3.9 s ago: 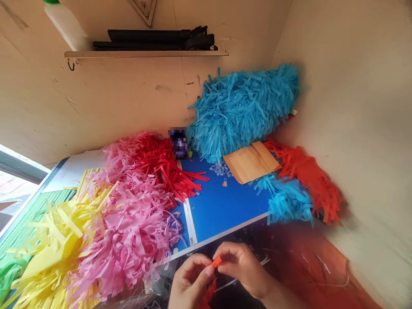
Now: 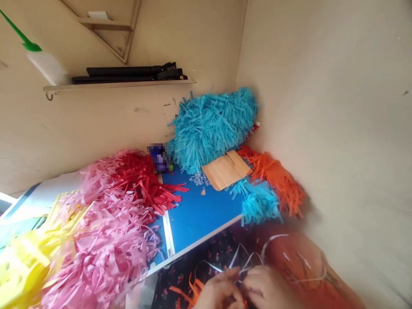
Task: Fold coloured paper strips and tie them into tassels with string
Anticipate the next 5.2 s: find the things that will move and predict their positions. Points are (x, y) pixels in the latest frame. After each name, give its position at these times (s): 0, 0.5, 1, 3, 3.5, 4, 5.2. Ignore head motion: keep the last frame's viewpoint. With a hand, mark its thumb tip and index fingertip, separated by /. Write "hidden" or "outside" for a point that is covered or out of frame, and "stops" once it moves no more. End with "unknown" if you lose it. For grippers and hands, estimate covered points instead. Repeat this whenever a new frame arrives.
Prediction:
white string: (248, 259) (227, 262) (224, 267) hidden hidden (236, 229) (226, 254)
blue paper tassel: hidden hidden hidden hidden (184, 116) hidden (179, 278)
right hand: (249, 288)/(252, 302) (272, 226)/(268, 221) (266, 222)/(262, 224) unknown

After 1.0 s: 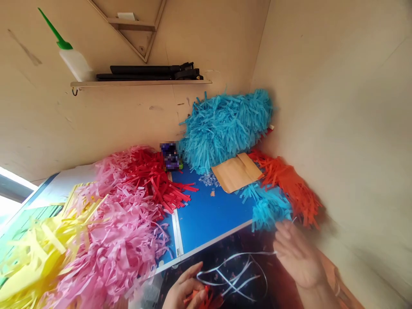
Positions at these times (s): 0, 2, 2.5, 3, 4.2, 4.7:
white string: (238, 273) hidden hidden (252, 235) (239, 259) (241, 257)
blue paper tassel: hidden hidden (199, 115) hidden (189, 279) (192, 291)
left hand: (205, 290)/(206, 298) (209, 153)/(213, 154) (200, 106)/(198, 108) unknown

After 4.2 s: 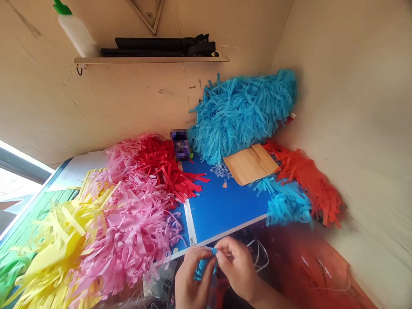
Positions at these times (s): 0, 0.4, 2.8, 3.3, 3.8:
white string: (259, 255) (262, 253) (246, 274) hidden hidden
blue paper tassel: (205, 269) (209, 281) (219, 263) stops
left hand: (211, 260)/(211, 258) (210, 255)/(211, 256) (192, 206)/(191, 197) (175, 168)/(172, 166) (171, 168)/(168, 168)
right hand: (217, 251)/(215, 256) (221, 249)/(223, 259) (243, 251)/(233, 249) unknown

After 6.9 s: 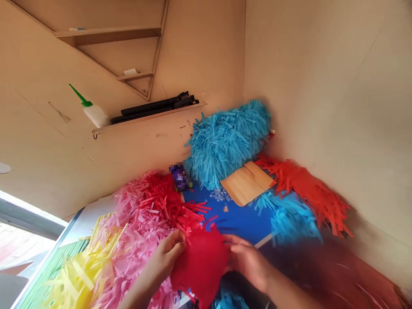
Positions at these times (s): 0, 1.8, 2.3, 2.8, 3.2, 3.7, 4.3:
red fringed paper sheet: (200, 262) hidden (229, 252) (221, 250) (223, 245) (221, 248) (220, 248)

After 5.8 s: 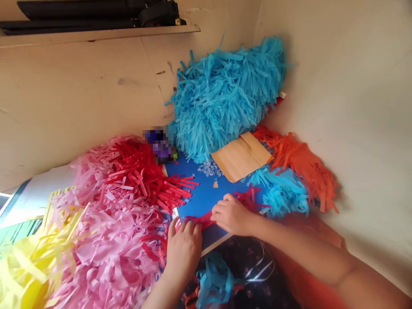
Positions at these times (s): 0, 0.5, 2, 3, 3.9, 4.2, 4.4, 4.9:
left hand: (196, 228)/(200, 230) (191, 223)/(193, 231) (194, 225)/(199, 222) (191, 230)/(194, 233) (193, 226)/(199, 224) (198, 225)/(201, 227) (197, 222)/(200, 226) (193, 229)/(197, 229)
right hand: (214, 223)/(214, 221) (212, 211)/(221, 214) (211, 217)/(215, 217) (215, 216)/(220, 217) (216, 212)/(217, 215) (212, 213)/(216, 216) (210, 215)/(214, 216) (217, 215)/(218, 219)

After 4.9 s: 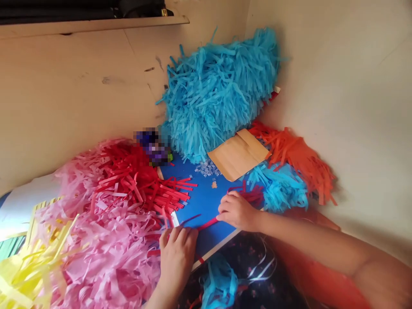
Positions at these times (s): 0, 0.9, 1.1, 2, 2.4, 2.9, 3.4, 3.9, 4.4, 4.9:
red fringed paper sheet: (207, 224) (213, 221) (212, 221) (208, 286) outside outside outside outside (212, 304) (213, 305)
left hand: (194, 233)/(198, 232) (192, 230)/(204, 224) (197, 230)/(206, 226) (197, 293)/(210, 278) (197, 305)/(202, 302) outside/(201, 308) unknown
right hand: (218, 217)/(219, 220) (222, 214)/(225, 214) (218, 219)/(218, 217) (211, 302)/(219, 296) outside/(208, 298) outside (188, 205)/(183, 208) (204, 284)/(201, 288) (215, 284)/(214, 289) (217, 282)/(218, 291)

